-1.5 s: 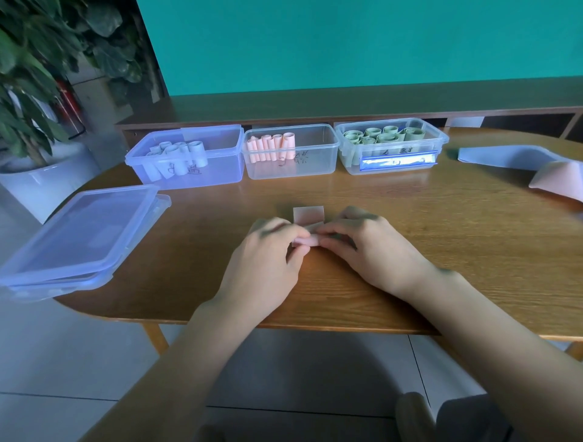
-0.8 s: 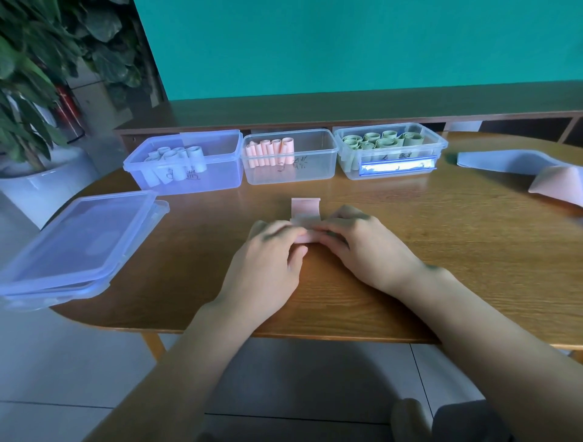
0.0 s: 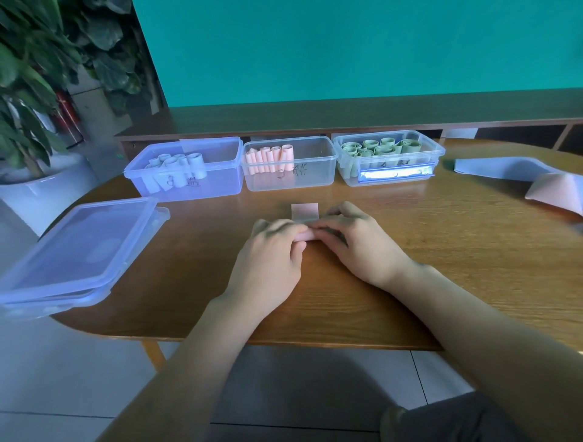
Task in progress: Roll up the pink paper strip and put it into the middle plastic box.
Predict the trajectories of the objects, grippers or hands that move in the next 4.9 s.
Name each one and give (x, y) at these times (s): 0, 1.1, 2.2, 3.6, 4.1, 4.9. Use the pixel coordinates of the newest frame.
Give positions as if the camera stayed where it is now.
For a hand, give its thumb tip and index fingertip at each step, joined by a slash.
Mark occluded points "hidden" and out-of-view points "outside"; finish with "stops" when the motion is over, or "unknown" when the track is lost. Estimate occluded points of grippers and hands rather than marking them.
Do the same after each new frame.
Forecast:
pink paper strip: (305, 229) (303, 218) (302, 204) (304, 138) (301, 159) (300, 159)
left hand: (298, 239)/(307, 227) (297, 225)/(302, 207) (301, 207)/(301, 192) (276, 150)/(269, 143) (285, 162)/(281, 157) (286, 163)/(281, 155)
right hand: (316, 232)/(307, 223) (314, 217)/(302, 205) (311, 204)/(307, 195) (309, 129)/(306, 135) (298, 150)/(304, 147) (299, 146)/(303, 144)

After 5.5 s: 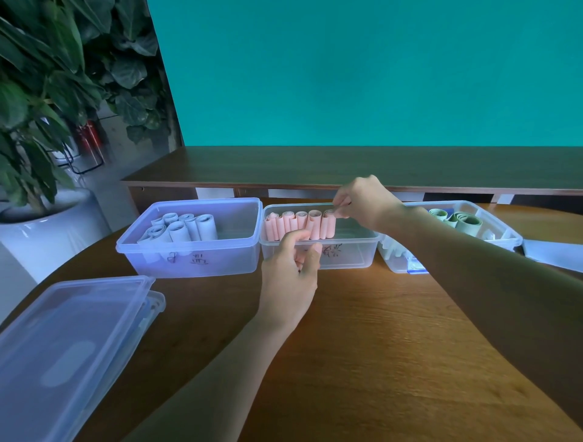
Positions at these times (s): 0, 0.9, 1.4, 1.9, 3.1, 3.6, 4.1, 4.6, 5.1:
pink paper strip: outside outside outside outside (461, 389) outside hidden outside outside
left hand: (317, 245)/(308, 227) outside/(564, 333) outside outside outside unknown
right hand: (339, 212)/(340, 207) outside outside outside unknown

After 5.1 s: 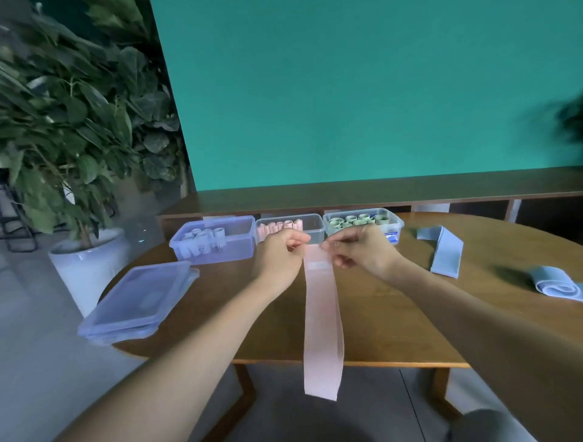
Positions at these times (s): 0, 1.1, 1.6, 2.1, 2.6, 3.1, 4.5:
pink paper strip: (322, 319) (312, 303) (311, 298) (309, 294) stops
left hand: (300, 246)/(311, 238) (294, 250)/(288, 242) (291, 265)/(284, 255) (315, 339)/(315, 333) (315, 334)/(311, 338) (310, 334)/(316, 336) (316, 333)/(317, 331)
right hand: (326, 245)/(324, 248) (308, 244)/(310, 247) (313, 270)/(313, 264) (327, 337)/(325, 328) (328, 335)/(326, 336) (325, 334)/(326, 330) (323, 325)/(337, 325)

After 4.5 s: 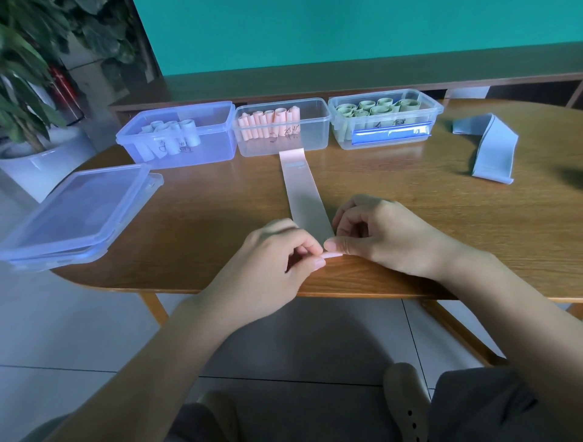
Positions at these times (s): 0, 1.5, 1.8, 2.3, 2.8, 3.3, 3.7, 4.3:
pink paper strip: (306, 202) (303, 195) (303, 194) (302, 190) (301, 187) (306, 204) stops
left hand: (317, 257)/(318, 255) (309, 239)/(309, 237) (305, 230)/(306, 228) (310, 224)/(309, 224) (306, 222)/(307, 219) (302, 239)/(302, 239) (296, 238)/(302, 239) (303, 235)/(305, 233)
right hand: (326, 246)/(345, 246) (327, 237)/(323, 235) (326, 238)/(321, 232) (324, 226)/(317, 220) (322, 222)/(314, 217) (324, 241)/(322, 230) (324, 243)/(321, 242) (319, 231)/(314, 230)

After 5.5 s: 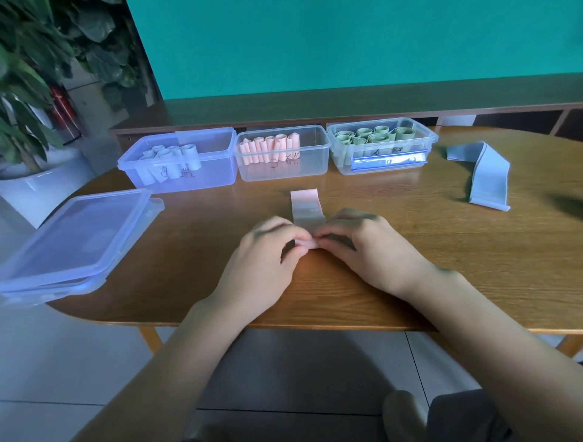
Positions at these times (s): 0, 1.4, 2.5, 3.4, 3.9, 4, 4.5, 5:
pink paper strip: (308, 221) (305, 210) (304, 201) (304, 189) (305, 184) (305, 179) (302, 157) (312, 133)
left hand: (302, 245)/(310, 239) (303, 219)/(305, 207) (298, 208)/(304, 192) (302, 193)/(302, 177) (301, 185)/(303, 173) (299, 181)/(301, 171) (297, 163)/(296, 147) (288, 151)/(278, 130)
right hand: (318, 240)/(312, 237) (320, 218)/(312, 208) (317, 204)/(309, 191) (313, 194)/(309, 179) (314, 186)/(309, 177) (314, 181)/(311, 171) (316, 158)/(312, 149) (318, 122)/(316, 126)

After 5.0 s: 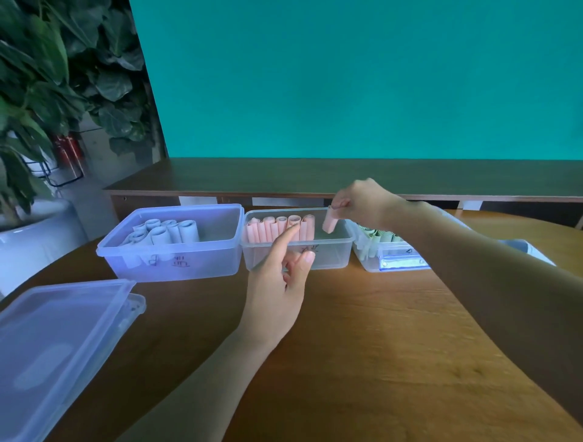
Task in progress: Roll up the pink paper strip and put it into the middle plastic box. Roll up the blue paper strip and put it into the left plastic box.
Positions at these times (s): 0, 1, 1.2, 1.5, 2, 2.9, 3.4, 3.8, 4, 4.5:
pink paper strip: (331, 220) (322, 227) stops
blue paper strip: (530, 251) (530, 251) (530, 251) (530, 251) (530, 251) (499, 289) (408, 346) (329, 354) (322, 348) (318, 343)
left hand: (309, 254)/(298, 224) (317, 257)/(302, 231) (318, 258)/(304, 233) (317, 258)/(306, 236) (389, 297)/(372, 265) (523, 354)/(524, 357) outside outside outside outside
right hand: (338, 209)/(335, 211) (318, 217)/(323, 211) (324, 214)/(323, 210) (329, 213)/(330, 209) (453, 272)/(449, 279) outside/(571, 352) (476, 407)/(465, 341) (341, 375)/(351, 311) (314, 358)/(320, 297) (346, 424)/(339, 365)

